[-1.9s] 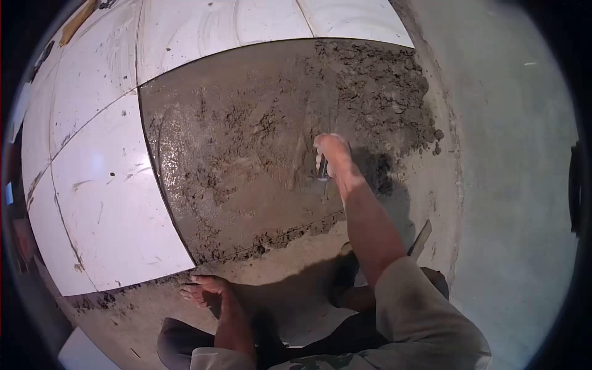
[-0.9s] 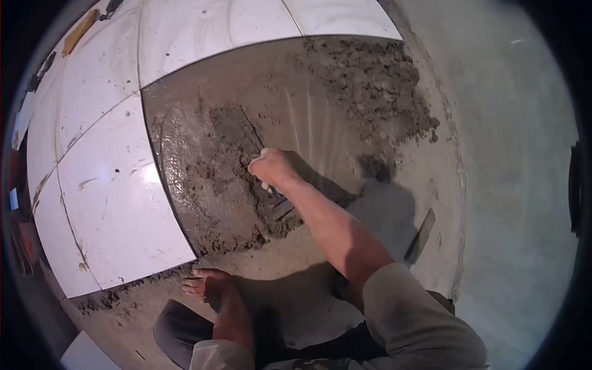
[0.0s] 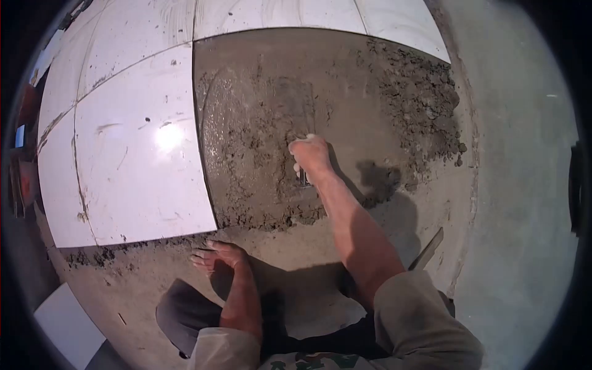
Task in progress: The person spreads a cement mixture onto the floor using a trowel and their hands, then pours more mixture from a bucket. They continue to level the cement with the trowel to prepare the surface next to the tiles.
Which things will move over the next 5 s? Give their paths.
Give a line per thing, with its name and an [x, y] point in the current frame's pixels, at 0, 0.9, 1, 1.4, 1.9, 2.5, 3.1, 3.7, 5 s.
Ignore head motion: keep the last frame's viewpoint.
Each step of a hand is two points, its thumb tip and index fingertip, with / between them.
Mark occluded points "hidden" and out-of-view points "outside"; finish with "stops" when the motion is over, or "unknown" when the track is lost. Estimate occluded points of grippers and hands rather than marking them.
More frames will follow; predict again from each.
cement-coated rectangular trowel with dark handle: [298, 139] [305, 136] [302, 124] [310, 87] [364, 110] [273, 168] [271, 172] [308, 91] [384, 89]
right hand: [293, 145]/[296, 147] [309, 145]/[321, 133] [307, 134]/[320, 122] [312, 96]/[325, 87] [363, 104]/[370, 115] [277, 170]/[289, 159] [278, 178]/[286, 162] [308, 93]/[323, 87] [384, 80]/[387, 93]

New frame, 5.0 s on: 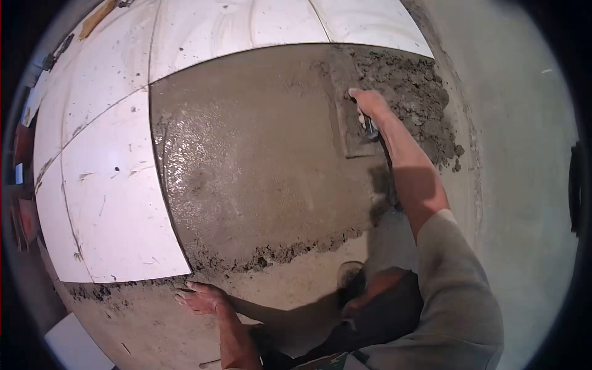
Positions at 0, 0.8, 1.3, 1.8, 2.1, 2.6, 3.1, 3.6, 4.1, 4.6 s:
cement-coated rectangular trowel with dark handle: [353, 102] [372, 105] [327, 109] [352, 166] [431, 154] [421, 166] [415, 183] [387, 202] [245, 215] [200, 194]
right hand: [352, 91]/[358, 106] [367, 93]/[373, 112] [325, 98]/[334, 113] [360, 164]/[362, 173] [424, 163]/[427, 171] [410, 173]/[418, 169] [418, 176]/[417, 182] [398, 199]/[397, 202] [242, 217]/[251, 221] [190, 209]/[209, 194]

